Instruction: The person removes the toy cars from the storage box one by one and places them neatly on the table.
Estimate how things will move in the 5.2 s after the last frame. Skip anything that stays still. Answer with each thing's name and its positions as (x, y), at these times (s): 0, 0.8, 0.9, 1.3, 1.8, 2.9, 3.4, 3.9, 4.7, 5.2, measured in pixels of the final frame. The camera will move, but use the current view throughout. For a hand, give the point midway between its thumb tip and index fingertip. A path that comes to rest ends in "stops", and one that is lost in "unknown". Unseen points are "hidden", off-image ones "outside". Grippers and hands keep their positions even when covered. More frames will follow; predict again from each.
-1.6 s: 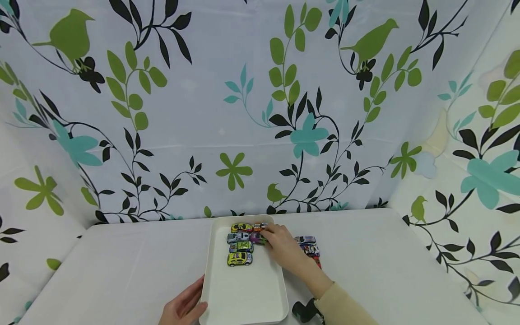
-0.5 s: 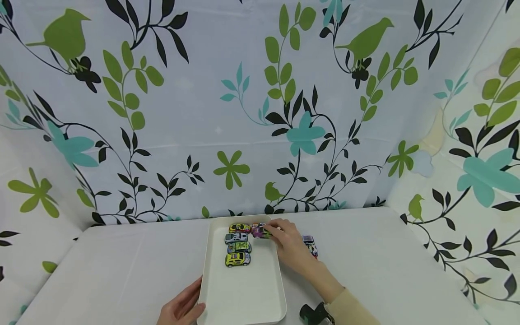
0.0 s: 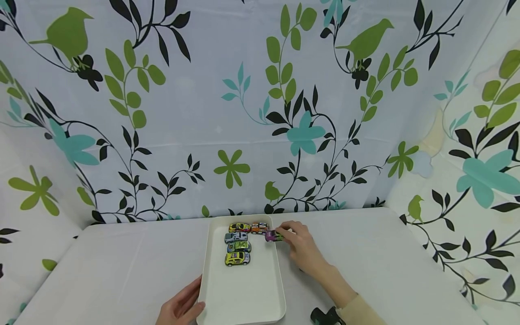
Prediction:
purple and green toy car: (276, 236) (300, 234) (304, 233) (318, 233) (323, 237) stops
right hand: (276, 235) (301, 232) (305, 232) (318, 233) (325, 236) (324, 237) (327, 234) (304, 225) (265, 229) (254, 229)

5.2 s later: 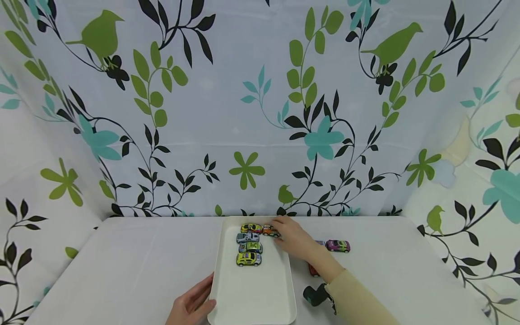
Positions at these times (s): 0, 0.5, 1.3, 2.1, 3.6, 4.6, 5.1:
orange and white toy car: (271, 231) (270, 231) (270, 231) (271, 229) (305, 240) (340, 254) (339, 258)
right hand: (267, 231) (266, 228) (266, 228) (267, 226) (302, 240) (336, 251) (337, 255)

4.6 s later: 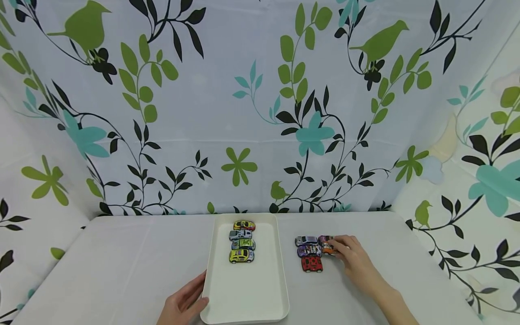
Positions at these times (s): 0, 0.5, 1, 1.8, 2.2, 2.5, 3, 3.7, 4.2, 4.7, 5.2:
right hand: (327, 246) (328, 250) (329, 250) (325, 245) (305, 243) (281, 244) (251, 250) (243, 255) stops

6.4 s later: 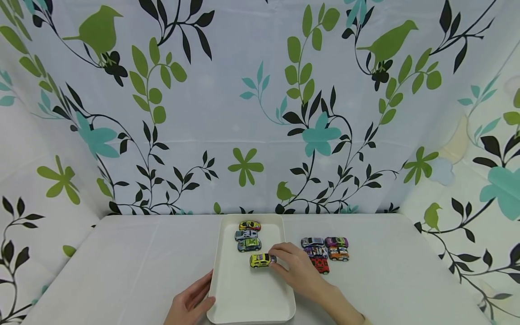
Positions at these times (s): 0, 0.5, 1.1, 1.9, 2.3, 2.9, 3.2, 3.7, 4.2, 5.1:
yellow toy car: (262, 260) (270, 258) (288, 258) (306, 261) (320, 262) (338, 262) (340, 264) (341, 267) stops
right hand: (264, 260) (272, 258) (291, 258) (310, 260) (323, 261) (341, 262) (343, 264) (345, 266) (345, 267) (341, 256)

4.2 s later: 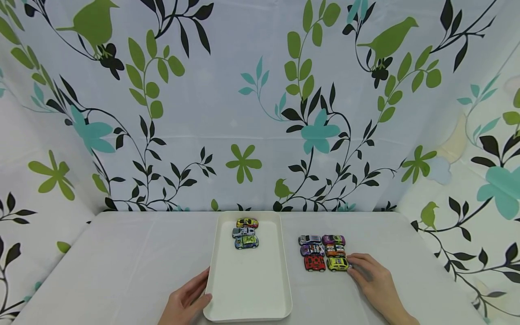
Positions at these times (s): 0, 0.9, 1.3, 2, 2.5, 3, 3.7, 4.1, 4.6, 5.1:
green and gray toy car: (247, 242) (247, 242) (247, 242) (247, 242) (247, 242) (247, 243) (248, 243) (248, 245) (253, 242) (266, 235)
right hand: (342, 264) (339, 254) (312, 243) (262, 244) (252, 243) (249, 243) (249, 242) (250, 242) (255, 241) (268, 237)

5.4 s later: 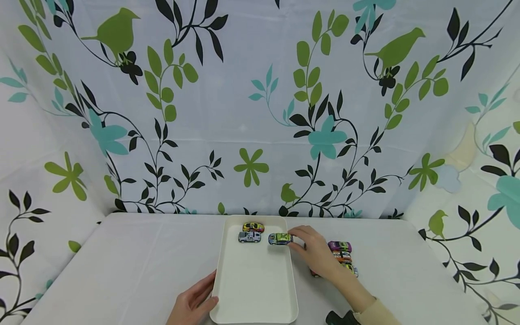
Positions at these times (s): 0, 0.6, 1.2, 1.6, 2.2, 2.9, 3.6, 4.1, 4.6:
green and gray toy car: (280, 238) (305, 240) (328, 240) (348, 241) (364, 245) stops
right hand: (283, 239) (308, 240) (332, 241) (352, 242) (367, 246) (365, 246) (372, 241) (355, 233) (316, 228)

